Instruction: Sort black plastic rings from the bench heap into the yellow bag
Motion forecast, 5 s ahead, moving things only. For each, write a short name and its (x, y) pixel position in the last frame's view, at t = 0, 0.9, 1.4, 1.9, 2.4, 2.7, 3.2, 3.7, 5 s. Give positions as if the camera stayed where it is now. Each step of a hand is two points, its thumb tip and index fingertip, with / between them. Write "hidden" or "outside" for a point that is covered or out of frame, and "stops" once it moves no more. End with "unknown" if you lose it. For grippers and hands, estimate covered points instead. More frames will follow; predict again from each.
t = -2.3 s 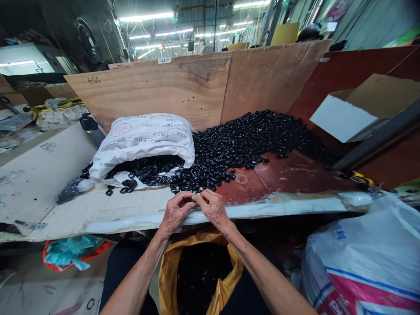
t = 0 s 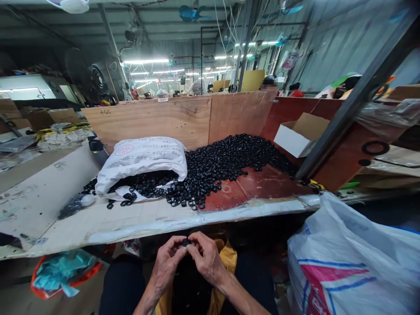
black plastic ring: (186, 242) (194, 262) hidden hidden hidden hidden hidden hidden hidden
black plastic ring: hidden hidden hidden (199, 205) (200, 205) (198, 205) (198, 206) (198, 206) (199, 227)
left hand: (186, 247)/(187, 241) (195, 267)/(195, 260) (193, 225)/(194, 227) (198, 209)/(197, 205) (197, 210)/(197, 205) (197, 209)/(197, 205) (198, 211)/(195, 205) (198, 210)/(198, 207) (195, 233)/(199, 231)
right hand: (190, 244)/(188, 246) (197, 262)/(197, 266) (210, 214)/(207, 213) (203, 204)/(201, 199) (205, 204)/(202, 201) (202, 206)/(200, 202) (202, 207)/(199, 206) (200, 207)/(199, 203) (200, 231)/(200, 232)

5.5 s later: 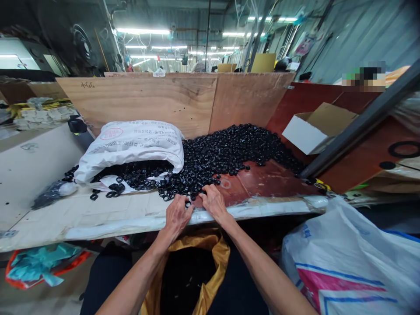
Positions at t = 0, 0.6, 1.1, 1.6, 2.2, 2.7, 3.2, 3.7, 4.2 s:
right hand: (203, 194)/(201, 190) (200, 200)/(202, 196) (193, 204)/(194, 201) (192, 204)/(193, 203) (195, 203)/(192, 201) (192, 202)/(191, 202) (192, 202)/(188, 203) (192, 199)/(190, 196) (189, 204)/(190, 206)

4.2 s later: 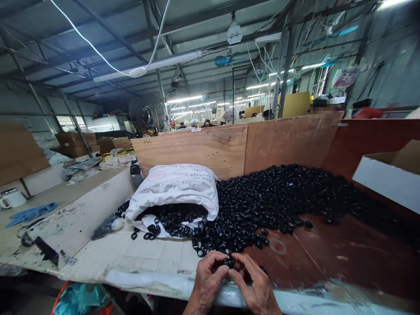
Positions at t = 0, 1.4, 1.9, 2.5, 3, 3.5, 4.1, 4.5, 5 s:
black plastic ring: (229, 262) outside outside outside hidden hidden hidden hidden hidden
black plastic ring: hidden (215, 262) (215, 262) (215, 262) (215, 262) (215, 261) (216, 266) (221, 269) (223, 270)
black plastic ring: hidden (262, 270) (262, 270) (262, 270) (262, 270) (259, 266) (232, 265) (226, 269) (225, 270)
left hand: (228, 267)/(229, 262) outside outside outside outside (215, 266)/(214, 256) (218, 270)/(220, 263) (222, 276)/(220, 265) (222, 278)/(224, 272)
right hand: (231, 267)/(232, 271) outside outside outside outside (261, 270)/(254, 262) (230, 270)/(229, 261) (228, 274)/(225, 268) (226, 273)/(225, 269)

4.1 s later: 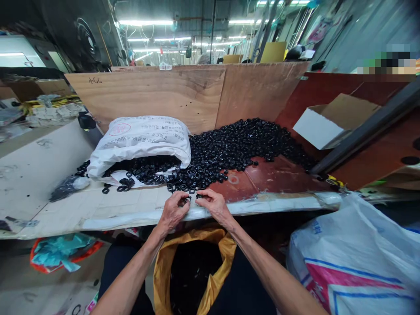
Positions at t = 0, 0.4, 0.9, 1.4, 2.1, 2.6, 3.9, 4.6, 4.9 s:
black plastic ring: (199, 197) (194, 200) (193, 201) (191, 199) (190, 199) (189, 198) hidden hidden hidden
left hand: (188, 202)/(190, 197) (191, 205)/(190, 199) (191, 206)/(193, 202) (190, 203)/(192, 200) (189, 203)/(190, 200) (188, 201)/(189, 198) (193, 197)/(194, 196) (196, 200)/(197, 192) (197, 198)/(197, 199)
right hand: (198, 200)/(197, 195) (196, 203)/(194, 200) (195, 202)/(194, 201) (192, 200)/(192, 201) (191, 198)/(191, 204) (193, 200)/(193, 207) (204, 195)/(200, 193) (204, 195)/(201, 190) (203, 197)/(202, 195)

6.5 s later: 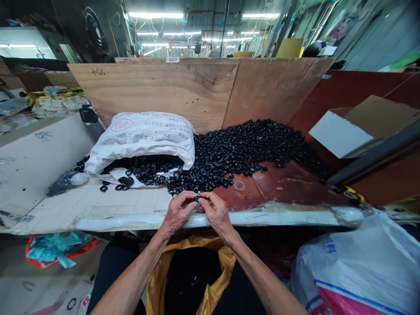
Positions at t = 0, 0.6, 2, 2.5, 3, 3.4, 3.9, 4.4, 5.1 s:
black plastic ring: (198, 199) (197, 199) (196, 225) (197, 234) (189, 245) hidden hidden hidden hidden
left hand: (197, 203)/(199, 199) (196, 204)/(198, 199) (197, 233)/(196, 225) (195, 240)/(197, 234) (185, 242)/(187, 237) (181, 198)/(171, 184) (186, 203)/(177, 187) (193, 206)/(193, 196) (191, 207)/(195, 198)
right hand: (200, 200)/(199, 198) (199, 200)/(197, 202) (201, 228)/(198, 230) (200, 232)/(201, 242) (206, 228)/(206, 228) (216, 185)/(223, 174) (203, 188)/(209, 182) (210, 204)/(207, 196) (209, 204)/(205, 197)

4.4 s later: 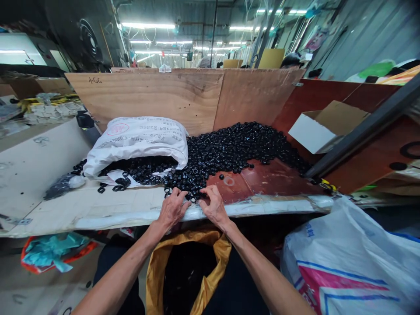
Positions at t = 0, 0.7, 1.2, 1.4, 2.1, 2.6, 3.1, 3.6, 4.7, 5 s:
black plastic ring: hidden hidden (201, 199) (201, 201) (199, 198) (191, 202) (190, 201) (189, 200) (187, 196) (186, 197)
right hand: (202, 199)/(200, 192) (202, 199)/(198, 193) (203, 200)/(201, 198) (204, 202)/(201, 200) (203, 200)/(201, 197) (195, 204)/(192, 201) (194, 204)/(191, 201) (193, 202)/(190, 200) (189, 197)/(186, 198) (189, 200)/(188, 201)

